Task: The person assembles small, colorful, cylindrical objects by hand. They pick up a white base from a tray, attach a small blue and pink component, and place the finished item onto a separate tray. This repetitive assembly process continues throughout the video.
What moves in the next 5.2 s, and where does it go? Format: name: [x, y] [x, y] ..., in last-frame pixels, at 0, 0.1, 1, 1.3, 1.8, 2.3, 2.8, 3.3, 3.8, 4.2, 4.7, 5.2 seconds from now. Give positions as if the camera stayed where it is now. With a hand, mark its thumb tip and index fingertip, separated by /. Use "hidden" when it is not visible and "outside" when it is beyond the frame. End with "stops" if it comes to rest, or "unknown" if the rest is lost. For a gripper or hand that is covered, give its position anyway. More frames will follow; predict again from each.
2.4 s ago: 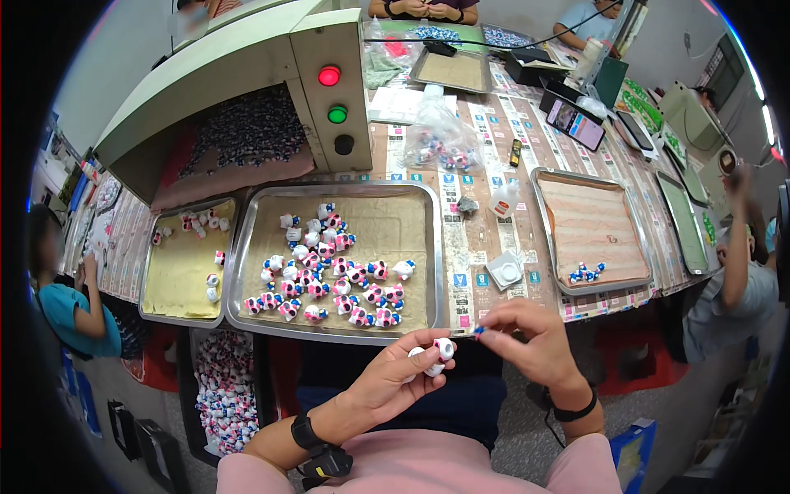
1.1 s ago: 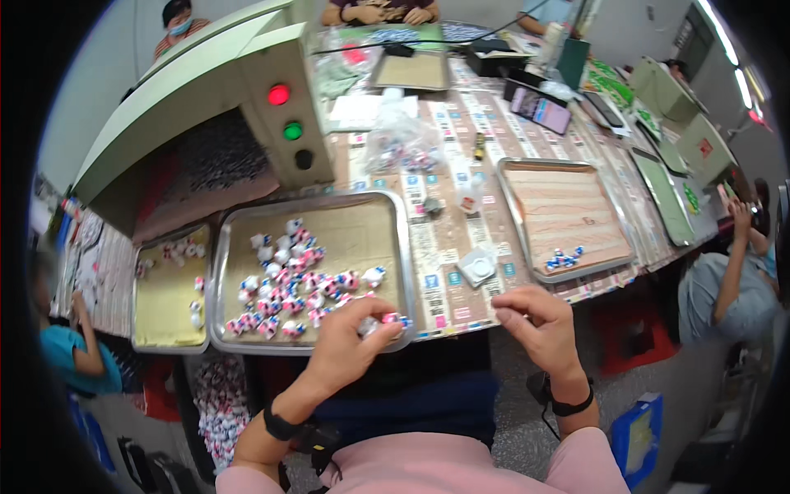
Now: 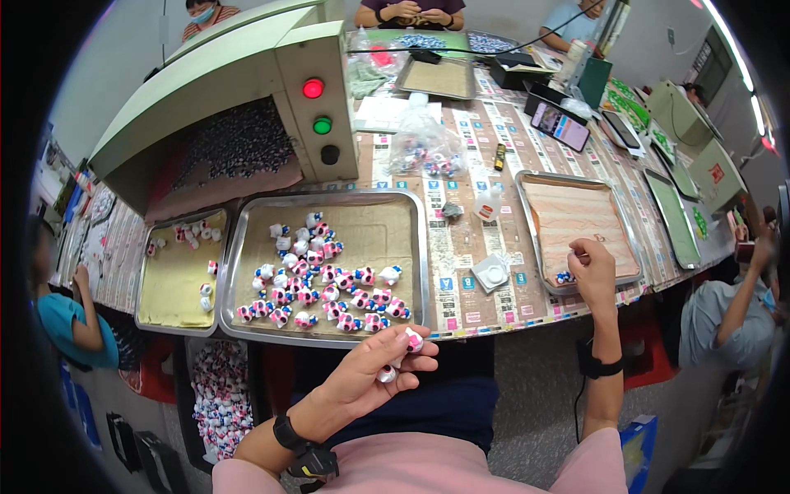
white and pink toy base: [413, 341] [415, 343] [429, 361] [437, 356] [440, 355] [441, 358] [369, 259] [367, 250] stops
white and pink toy base: [386, 373] [386, 374] [403, 364] [408, 362] [412, 362] [412, 361] [348, 260] [348, 252] [413, 337] [435, 350] [429, 344] [428, 355]
white and pink toy base: hidden hidden hidden hidden hidden hidden hidden hidden [381, 368] [403, 381] [401, 378] hidden
small blue and pink component: hidden [561, 256] [513, 275] [493, 282] [452, 352] [451, 358] [379, 262] [377, 256] stops
small blue and pink component: hidden hidden hidden hidden hidden hidden hidden [589, 266] [581, 268] [542, 281] [510, 288] [501, 270]
left hand: [401, 337]/[423, 333] [405, 339]/[424, 335] [420, 362]/[435, 351] [426, 356]/[441, 345] [429, 358]/[439, 342] [435, 360]/[442, 348] [372, 263]/[373, 249] [356, 257]/[365, 243] [402, 338]/[416, 327] [427, 351]/[440, 336] [419, 345]/[435, 324] [426, 357]/[437, 341]
right hand: [573, 254]/[573, 246] [562, 258]/[561, 250] [501, 272]/[498, 265] [499, 285]/[497, 277] [460, 357]/[457, 343] [457, 364]/[455, 348] [538, 312]/[537, 298] [596, 275]/[597, 264] [583, 261]/[581, 253] [546, 290]/[542, 274] [514, 295]/[507, 280] [508, 275]/[504, 266]

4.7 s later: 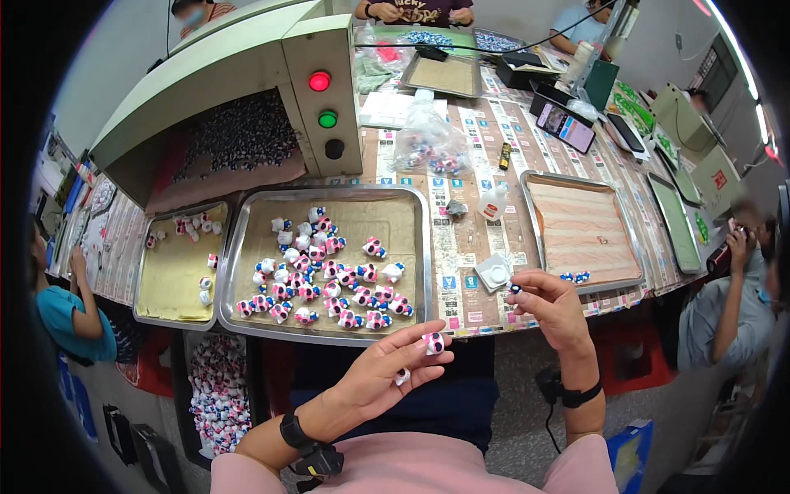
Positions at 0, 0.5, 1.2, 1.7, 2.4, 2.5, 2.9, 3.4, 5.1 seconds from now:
white and pink toy base: [432, 343] [432, 354] [442, 349] [445, 351] [436, 334] [401, 294] [343, 254] [348, 247] [348, 247]
white and pink toy base: [402, 377] hidden hidden hidden hidden hidden hidden [369, 306] [429, 347]
small blue and pink component: [515, 289] [506, 271] [490, 292] [457, 348] [450, 337] [414, 295] [354, 257] stops
small blue and pink component: hidden hidden hidden hidden hidden hidden [584, 274] [579, 276] [504, 271]
left hand: [422, 344]/[438, 323] [429, 356]/[440, 340] [434, 352]/[445, 335] [440, 359]/[447, 340] [432, 342]/[441, 327] [399, 302]/[404, 284] [345, 262]/[345, 247] [379, 317]/[384, 302] [423, 353]/[438, 335]
right hand: [519, 296]/[512, 280] [512, 275]/[509, 266] [499, 295]/[495, 285] [466, 351]/[460, 337] [468, 350]/[464, 327] [494, 329]/[490, 312] [602, 278]/[603, 270] [585, 277]/[583, 268] [506, 273]/[503, 265]

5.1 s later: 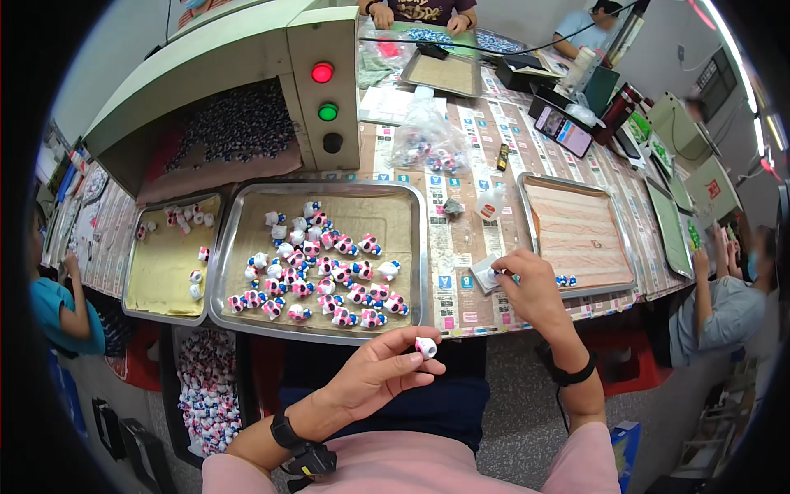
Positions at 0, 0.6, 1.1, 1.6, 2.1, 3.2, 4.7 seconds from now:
white and pink toy base: [425, 347] [436, 345] [438, 351] [439, 359] [387, 278] [387, 247] [387, 247]
white and pink toy base: [204, 253] [204, 253] [204, 253] [204, 253] [204, 253] [204, 253] [370, 330]
white and pink toy base: [196, 277] [196, 277] [196, 277] [196, 277] [196, 277] hidden [343, 356]
small blue and pink component: [499, 272] [459, 344] [452, 351] [451, 360] [399, 270] [398, 248] [398, 248]
small blue and pink component: [571, 280] [571, 280] [571, 280] [571, 280] [571, 280] [571, 280] [556, 271]
left hand: [419, 352]/[433, 335] [427, 351]/[440, 332] [433, 357]/[443, 341] [435, 367]/[442, 344] [395, 285]/[391, 270] [207, 268]/[198, 244] [348, 320]/[369, 309]
right hand: [501, 274]/[498, 266] [468, 351]/[463, 332] [460, 359]/[456, 340] [457, 366]/[452, 350] [482, 334]/[480, 316] [475, 345]/[471, 337] [552, 282]/[548, 266]

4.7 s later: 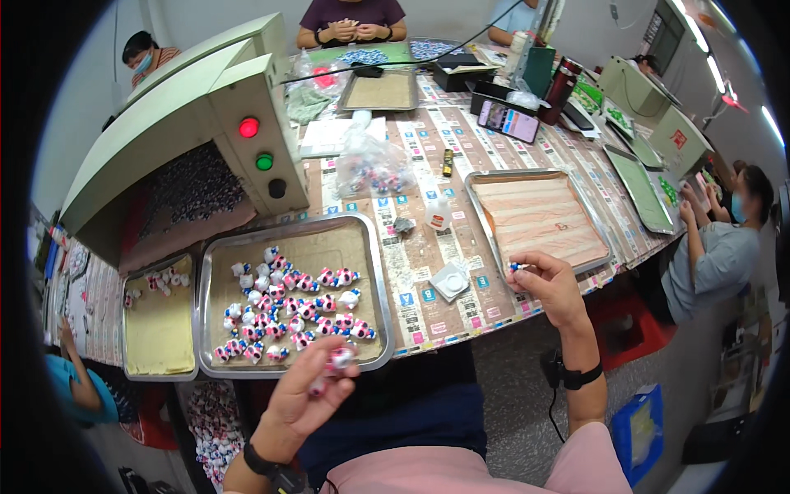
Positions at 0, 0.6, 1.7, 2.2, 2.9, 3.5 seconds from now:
white and pink toy base: [341, 358] [397, 371] [404, 370] [413, 374] [412, 380] [314, 363]
white and pink toy base: [318, 387] hidden [369, 374] [377, 380] [376, 384] [287, 370]
small blue and pink component: [515, 267] [459, 278] [441, 345] [423, 369] [421, 379] [327, 362]
left hand: [317, 353]/[335, 339] [380, 371]/[403, 352] [395, 373]/[401, 359] [407, 381]/[411, 363] [413, 387]/[412, 368] [326, 371]/[321, 352]
right hand: [518, 277]/[511, 262] [468, 282]/[463, 270] [453, 349]/[446, 332] [434, 374]/[428, 357] [428, 383]/[423, 369] [448, 362]/[444, 345]

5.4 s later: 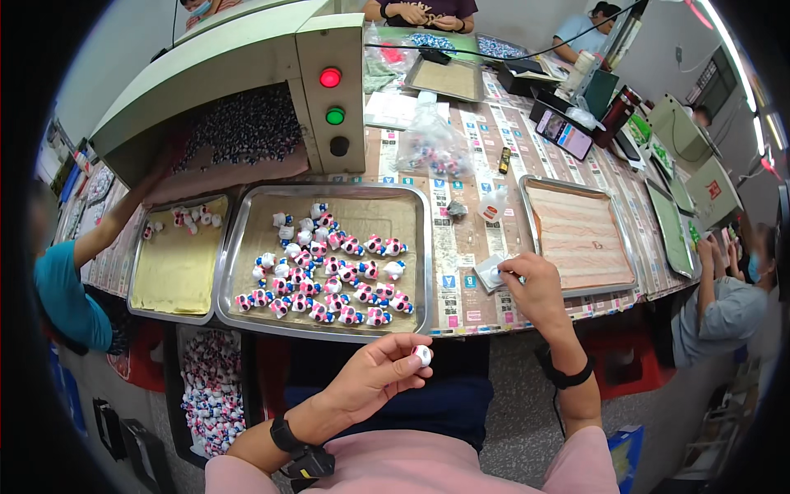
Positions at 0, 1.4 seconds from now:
small blue and pink component: [501, 272] [442, 363]
left hand: [414, 359]/[429, 339] [430, 373]/[435, 352]
right hand: [505, 274]/[504, 268] [449, 367]/[446, 355]

